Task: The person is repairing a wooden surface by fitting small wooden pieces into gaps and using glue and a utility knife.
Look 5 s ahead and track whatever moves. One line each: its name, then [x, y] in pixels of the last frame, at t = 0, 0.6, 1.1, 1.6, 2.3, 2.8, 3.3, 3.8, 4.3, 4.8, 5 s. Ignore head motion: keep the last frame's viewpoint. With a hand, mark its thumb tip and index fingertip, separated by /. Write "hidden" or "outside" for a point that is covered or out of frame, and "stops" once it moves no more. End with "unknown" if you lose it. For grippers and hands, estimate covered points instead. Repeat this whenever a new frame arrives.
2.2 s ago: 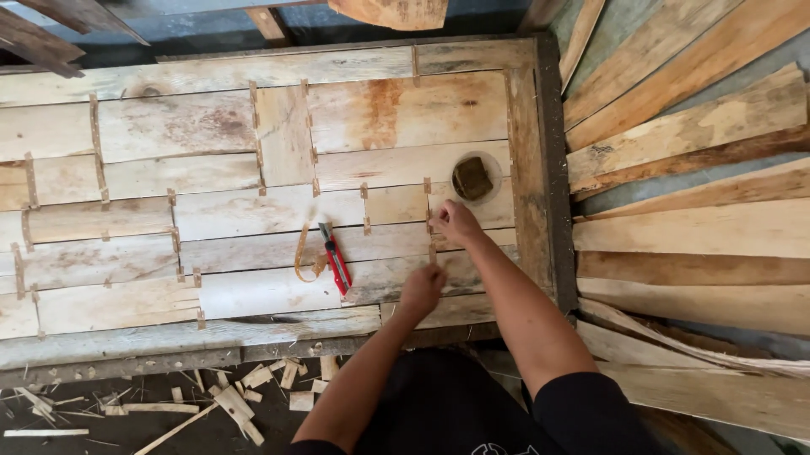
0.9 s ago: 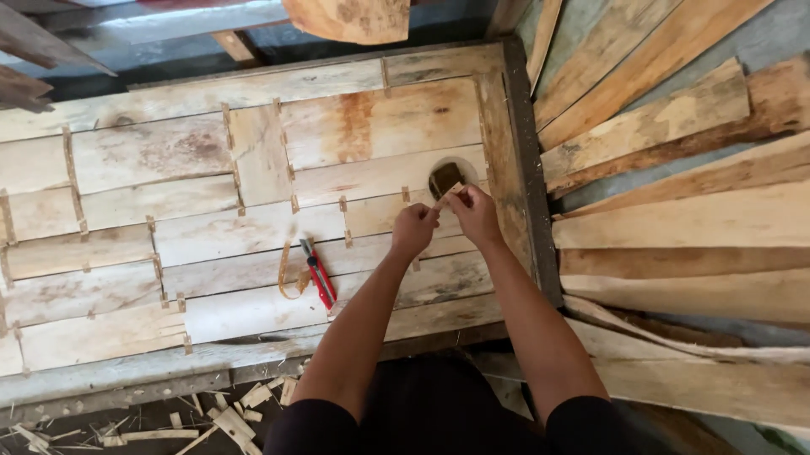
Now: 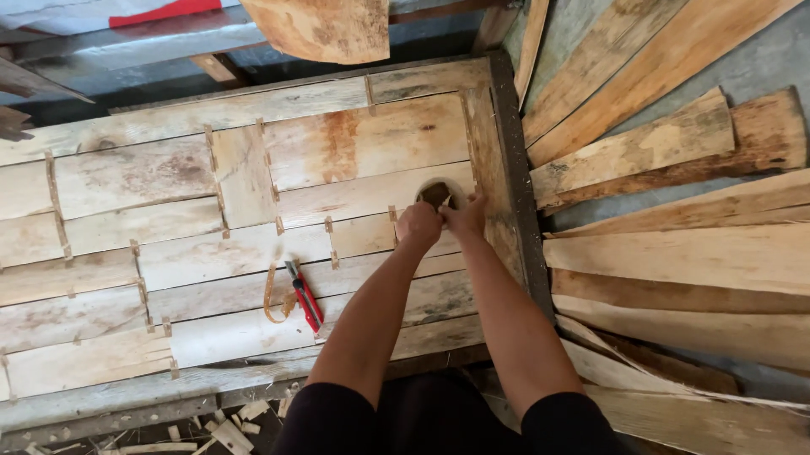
brown paper tape strip: [443, 205] [380, 262] [397, 298] [396, 294] [394, 287] [395, 287] [395, 284] [394, 284] [395, 283] stops
left hand: [440, 217]/[428, 223] [378, 281]/[380, 290] [391, 317]/[391, 324] [401, 310]/[405, 316] [398, 306]/[403, 311] [399, 307]/[404, 314] [398, 306]/[403, 312] [400, 305]/[405, 312] [399, 305]/[403, 311] [406, 307]/[401, 301] [418, 317]/[416, 313]
right hand: [441, 206]/[470, 195] [449, 220]/[450, 219] [402, 288]/[408, 286] [394, 276]/[401, 275] [391, 272]/[399, 272] [392, 272]/[401, 269] [397, 265]/[404, 263] [390, 275]/[405, 266] [390, 281]/[406, 265] [394, 283]/[409, 262] [394, 285]/[412, 262]

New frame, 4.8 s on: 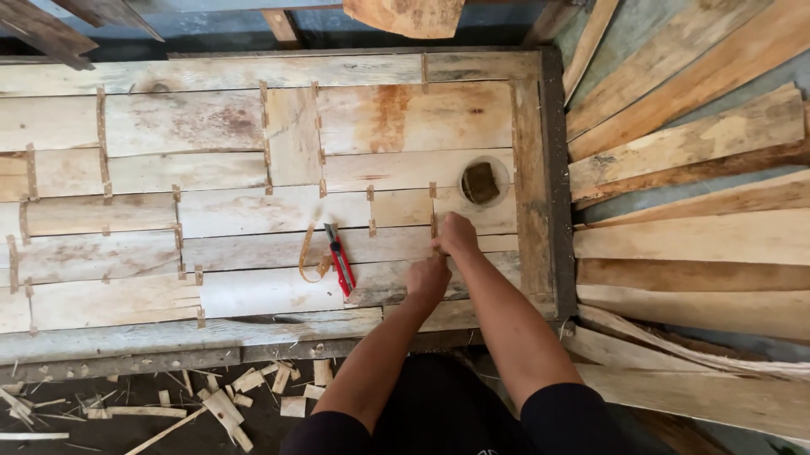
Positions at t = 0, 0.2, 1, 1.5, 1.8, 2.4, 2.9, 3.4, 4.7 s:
red utility knife: [339, 262] [339, 262] [339, 262] [339, 262] [339, 262] [339, 262] [342, 262] [331, 257] [292, 250]
long curled brown paper tape: [309, 258] [309, 258] [309, 258] [309, 258] [309, 258] [309, 258] [302, 267] [258, 263] [256, 250]
left hand: [443, 269]/[438, 263] [453, 279]/[451, 276] [426, 270]/[424, 264] [426, 270]/[423, 266] [424, 271]/[422, 267] [415, 275]/[412, 274] [316, 280]/[316, 279] [271, 275]/[271, 276] [443, 225]/[438, 230]
right hand: [432, 245]/[449, 227] [432, 248]/[450, 229] [436, 235]/[453, 228] [437, 231]/[453, 231] [437, 230]/[454, 229] [432, 242]/[452, 228] [352, 275]/[361, 254] [335, 279]/[337, 253] [449, 218]/[457, 209]

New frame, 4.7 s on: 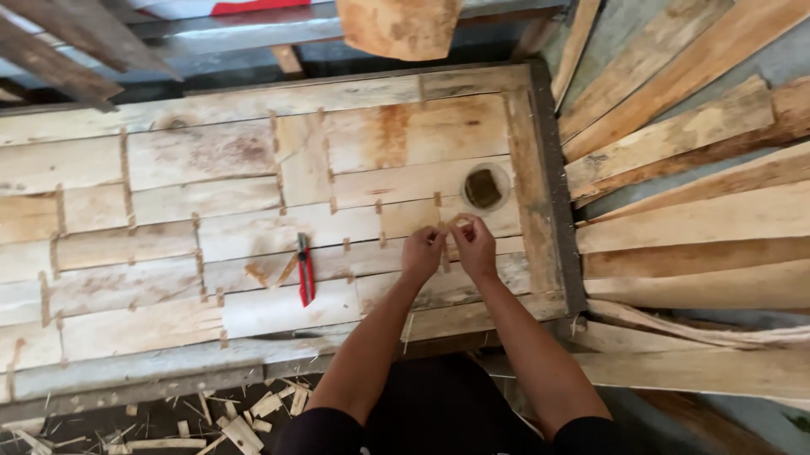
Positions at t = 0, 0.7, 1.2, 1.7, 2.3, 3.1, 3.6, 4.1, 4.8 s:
short brown paper tape strip: [447, 229] [485, 187] [480, 188] [476, 193] [457, 160] [460, 120] [458, 101] [457, 104] [457, 95]
left hand: [446, 231]/[441, 237] [476, 192]/[465, 192] [473, 191]/[465, 187] [476, 197]/[465, 195] [449, 170]/[445, 176] [457, 123]/[454, 129] [463, 108]/[460, 115] [458, 112]/[455, 121] [454, 104]/[457, 111]
right hand: [451, 225]/[459, 216] [483, 188]/[514, 169] [475, 187]/[505, 174] [475, 187]/[501, 178] [490, 150]/[493, 147] [502, 101]/[503, 86] [503, 108]/[507, 77] [504, 105]/[505, 76] [474, 73]/[475, 72]

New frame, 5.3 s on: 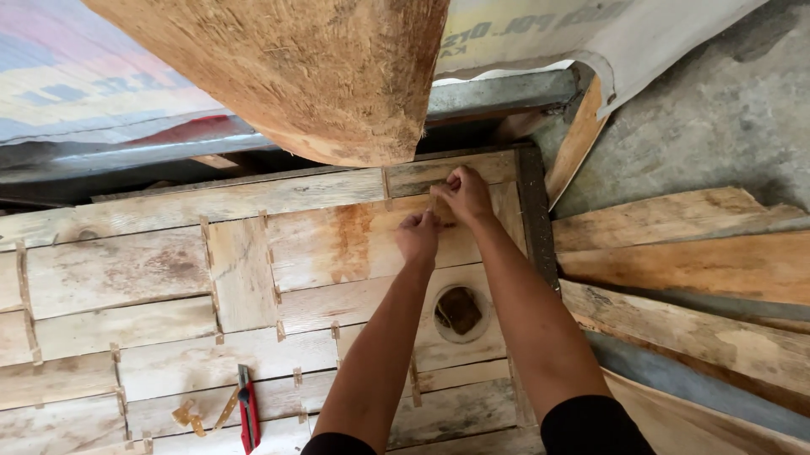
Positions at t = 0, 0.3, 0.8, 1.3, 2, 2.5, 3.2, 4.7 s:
short brown paper tape strip: [434, 205] [435, 205] [436, 206] [437, 207] [423, 221] [400, 268] [437, 312] hidden
left hand: [429, 209]/[434, 217] [432, 209]/[436, 218] [433, 209]/[434, 219] [439, 209]/[434, 215] [423, 228]/[420, 232] [396, 274]/[399, 274] [432, 311]/[435, 310] [387, 343]/[384, 337]
right hand: [431, 190]/[451, 183] [433, 188]/[452, 184] [432, 199]/[452, 183] [432, 199]/[452, 183] [432, 206]/[450, 183] [445, 191]/[450, 187] [447, 316]/[450, 318] [457, 303]/[469, 300]

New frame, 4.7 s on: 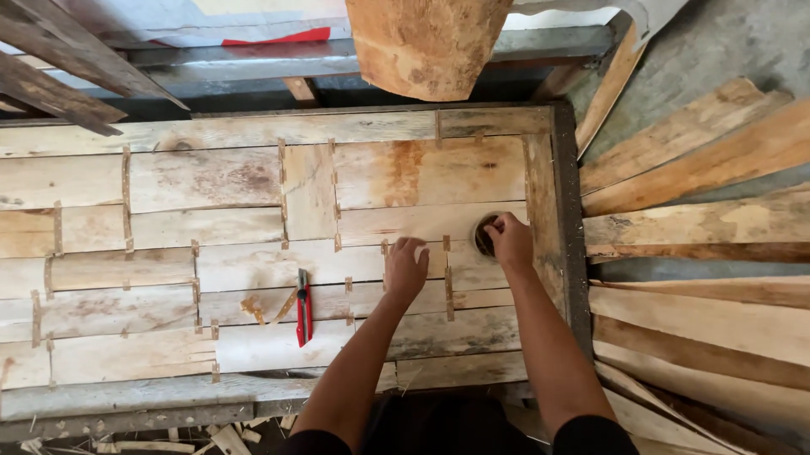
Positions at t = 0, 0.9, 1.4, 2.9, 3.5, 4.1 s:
left hand: [425, 249]/[422, 247] [421, 239]/[418, 208] stops
right hand: [487, 225]/[497, 224] [428, 208]/[432, 201] [428, 209]/[431, 202] [430, 211]/[439, 190] [459, 159]/[476, 136] [452, 158]/[475, 131]

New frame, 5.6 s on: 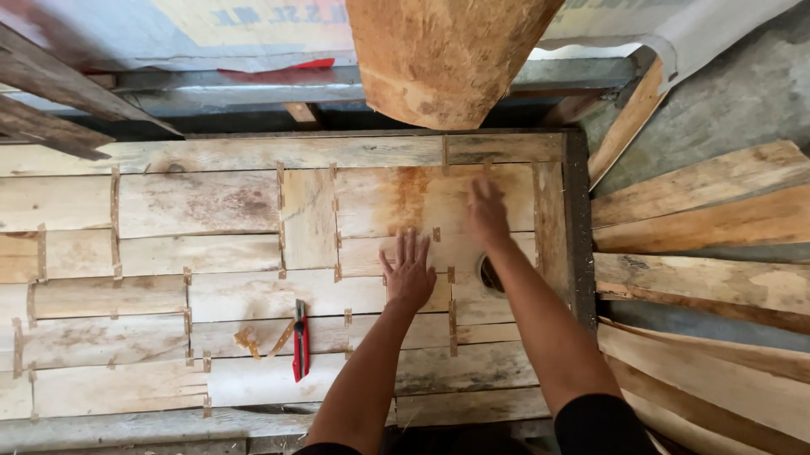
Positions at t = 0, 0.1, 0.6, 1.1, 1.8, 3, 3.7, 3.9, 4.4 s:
red utility knife: [300, 341] [300, 341] [300, 341] [300, 341] [300, 349] [265, 338] stops
clear plastic bowl with brown sponge: [500, 273] [500, 273] [500, 273] [500, 273] [500, 273] [500, 273] [500, 273] [500, 273] [496, 301]
brown paper tape piece: hidden hidden hidden hidden hidden [375, 360] [495, 309] [510, 290] [499, 311]
left hand: [431, 270]/[424, 236] [430, 271]/[425, 237] [411, 280]/[416, 258] [362, 336]/[360, 325] [275, 351]/[274, 352] [370, 356]/[381, 372] [486, 309]/[485, 314] [497, 311]/[501, 310] [487, 322]/[485, 332]
right hand: [473, 201]/[475, 174] [455, 226]/[452, 201] [438, 274]/[433, 248] [401, 328]/[414, 326] [290, 373]/[311, 353] [380, 351]/[379, 356] [504, 308]/[504, 308] [530, 296]/[535, 292] [517, 316]/[525, 301]

